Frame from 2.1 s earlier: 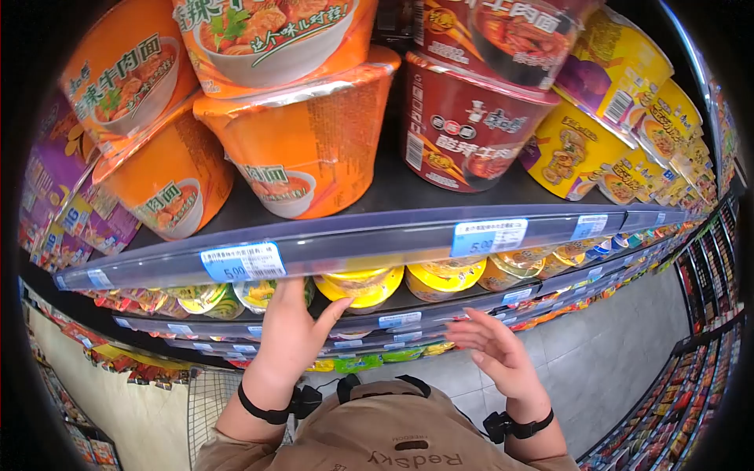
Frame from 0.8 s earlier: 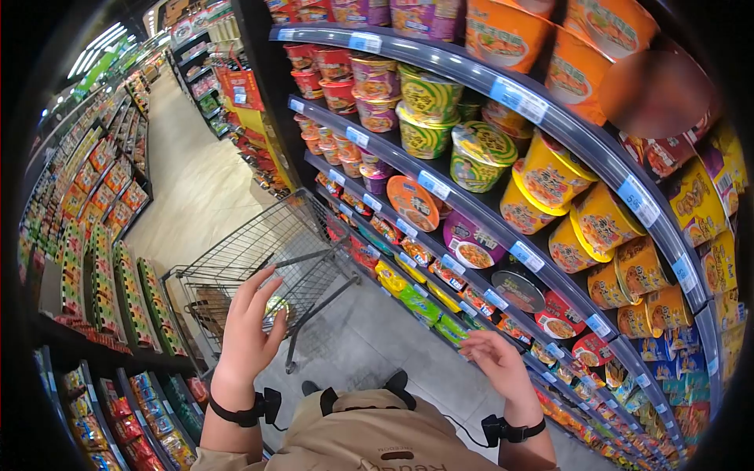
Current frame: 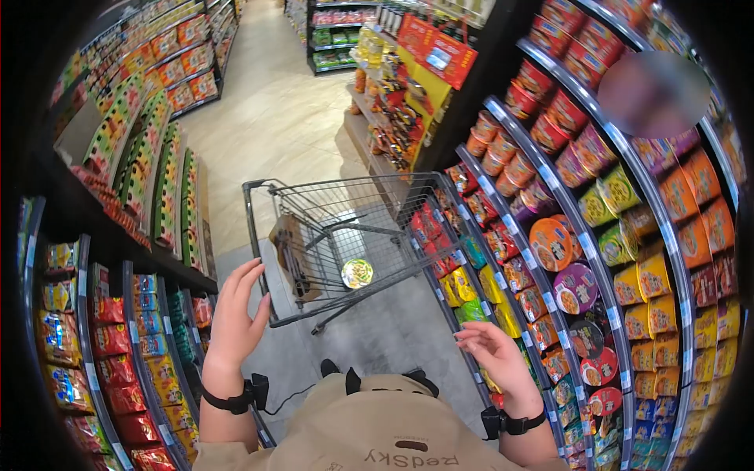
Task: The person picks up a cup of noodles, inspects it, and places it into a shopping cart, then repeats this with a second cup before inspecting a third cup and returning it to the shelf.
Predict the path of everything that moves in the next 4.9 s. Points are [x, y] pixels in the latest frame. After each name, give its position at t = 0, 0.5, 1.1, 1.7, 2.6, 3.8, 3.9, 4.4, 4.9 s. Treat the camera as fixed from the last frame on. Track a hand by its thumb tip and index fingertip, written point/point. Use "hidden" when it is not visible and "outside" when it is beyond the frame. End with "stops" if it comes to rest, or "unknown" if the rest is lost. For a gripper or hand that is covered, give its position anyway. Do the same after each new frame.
green and yellow noodle cup: [357, 274] [357, 274] [357, 274] [358, 274] [339, 225] [345, 332] [377, 337] [531, 372] [588, 386]
left hand: [261, 301]/[261, 268] [222, 291]/[219, 262] [321, 232]/[320, 220] [352, 273]/[341, 268] [318, 231]/[307, 203] [313, 334]/[320, 298] [351, 342]/[358, 302] [530, 388]/[532, 343] [585, 401]/[595, 359]
right hand: [469, 346]/[465, 327] [373, 315]/[366, 299] [378, 234]/[374, 232] [364, 268]/[368, 270] [358, 217]/[354, 217] [352, 349]/[365, 309] [387, 354]/[403, 314] [534, 397]/[549, 362] [588, 406]/[601, 379]

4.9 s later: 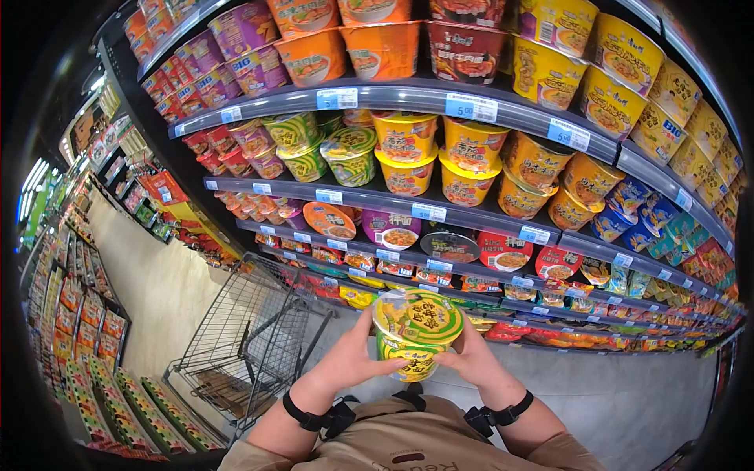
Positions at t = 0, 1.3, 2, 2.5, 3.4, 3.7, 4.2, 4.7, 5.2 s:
green and yellow noodle cup: [416, 332] [323, 140] [335, 141] [332, 140] [339, 134] stops
left hand: [403, 363]/[384, 304] [310, 161]/[300, 132] [328, 145]/[325, 128] [324, 154]/[316, 127] [262, 267]/[262, 257] [256, 290]/[253, 280] [242, 289]/[238, 278] [245, 208]/[242, 196] [269, 150]/[267, 131]
right hand: [429, 358]/[440, 303] [349, 184]/[360, 150] [344, 169]/[366, 142] [343, 178]/[359, 141] [484, 295]/[473, 272] [480, 309]/[467, 291] [451, 281]/[438, 266] [349, 213]/[341, 188] [289, 171]/[291, 140]

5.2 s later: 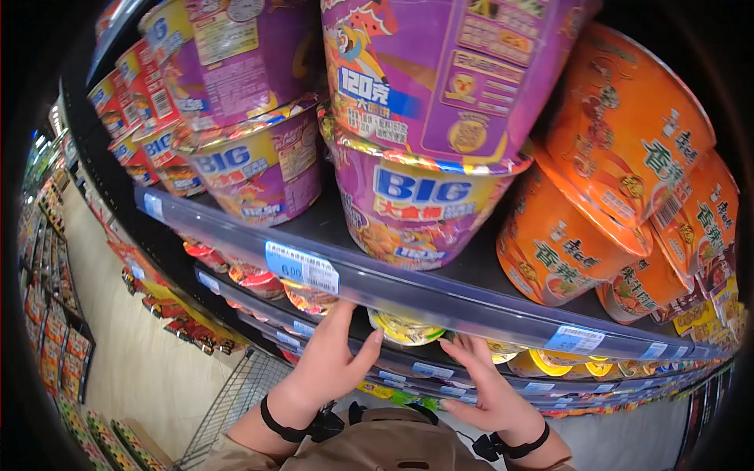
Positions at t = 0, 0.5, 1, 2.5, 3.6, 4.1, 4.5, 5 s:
green and yellow noodle cup: [408, 327] [409, 331] [419, 378] outside outside outside [303, 469] [285, 467]
left hand: [377, 337]/[362, 287] [374, 342]/[368, 293] [371, 428]/[350, 386] outside outside outside outside outside
right hand: [441, 404]/[440, 346] [444, 406]/[437, 349] [473, 458]/[455, 425] outside outside outside/[266, 469] [287, 464]/[293, 461] [272, 459]/[277, 459]

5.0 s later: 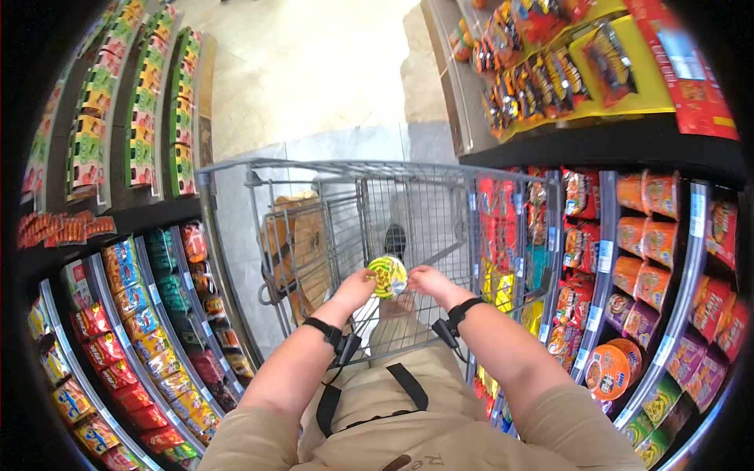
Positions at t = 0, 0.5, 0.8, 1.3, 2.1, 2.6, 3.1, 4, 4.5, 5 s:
green and yellow noodle cup: [654, 449] [654, 449] [654, 449] [654, 449] [654, 449] [654, 449] [654, 449] [643, 454] outside outside
left hand: [377, 281]/[373, 274] [259, 343]/[265, 327] [239, 373]/[244, 362] [267, 397]/[273, 385] [456, 435]/[465, 425] [529, 454]/[536, 443] [605, 459]/[612, 451] [654, 446]/[659, 443] outside/[657, 459] outside
right hand: [409, 275]/[405, 273] [397, 331]/[387, 323] [418, 392]/[411, 379] [436, 439]/[430, 428] [496, 460]/[495, 454] outside/[529, 470] outside outside/[635, 466] outside outside

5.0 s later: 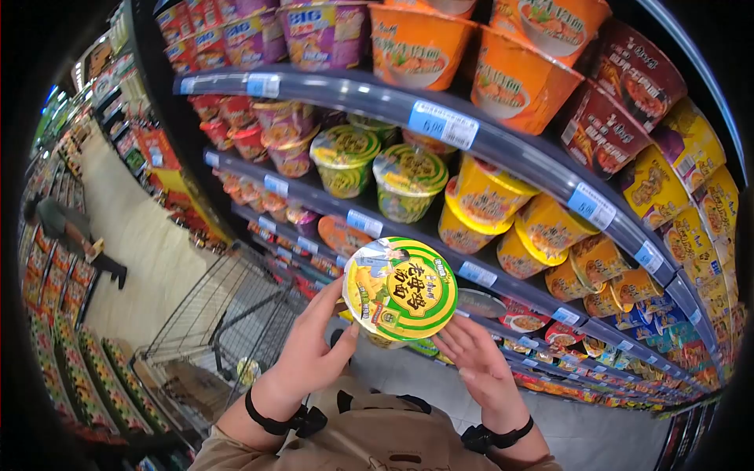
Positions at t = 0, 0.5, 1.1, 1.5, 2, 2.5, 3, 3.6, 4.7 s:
green and yellow noodle cup: [399, 291] [354, 356] [201, 405] [161, 421] [164, 413] [188, 373] [234, 370] stops
left hand: [354, 329]/[349, 278] [321, 390]/[309, 348] [197, 435]/[177, 402] [164, 446]/[147, 420] [163, 437]/[158, 420] [182, 389]/[185, 380] [235, 380]/[238, 387] [228, 383]/[231, 383] [178, 422]/[181, 416]
right hand: [458, 376]/[453, 316] [421, 392]/[401, 356] [233, 419]/[227, 392] [173, 431]/[178, 409] [172, 418]/[176, 399] [192, 370]/[198, 362] [229, 363]/[236, 364] [231, 358]/[239, 358] [287, 411]/[289, 407]

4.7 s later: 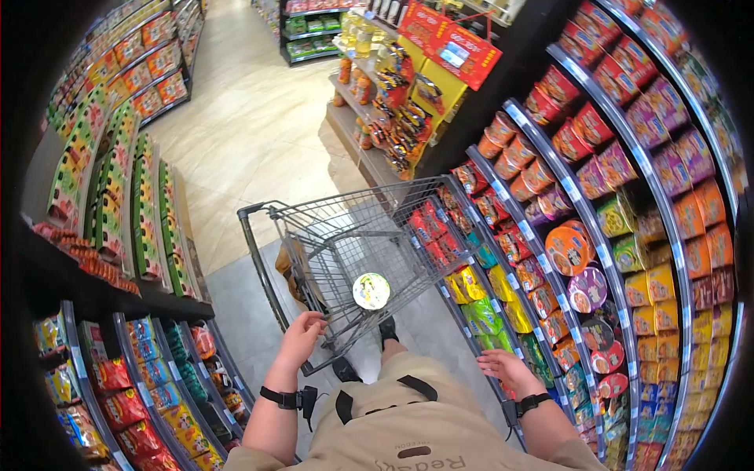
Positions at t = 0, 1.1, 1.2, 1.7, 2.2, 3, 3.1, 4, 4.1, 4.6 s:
yellow tomato beef noodle cup: [661, 284] [661, 284] [661, 284] [661, 284] [661, 284] [659, 291] [661, 291] [644, 345] [640, 350] [618, 338]
left hand: [319, 324]/[322, 316] [550, 316]/[554, 312] [566, 323]/[568, 317] [599, 327]/[601, 321] [645, 292]/[647, 284] [654, 278]/[658, 272] [655, 280]/[660, 271] [632, 360]/[647, 333] [628, 365]/[643, 337] [608, 364]/[629, 326]
right hand: [492, 355]/[485, 352] [586, 404]/[583, 399] [592, 407]/[589, 401] [609, 390]/[609, 382] [647, 350]/[656, 332] [658, 318]/[668, 304] [659, 321]/[669, 305] [633, 383]/[642, 360] [630, 386]/[639, 362] [617, 368]/[611, 340]

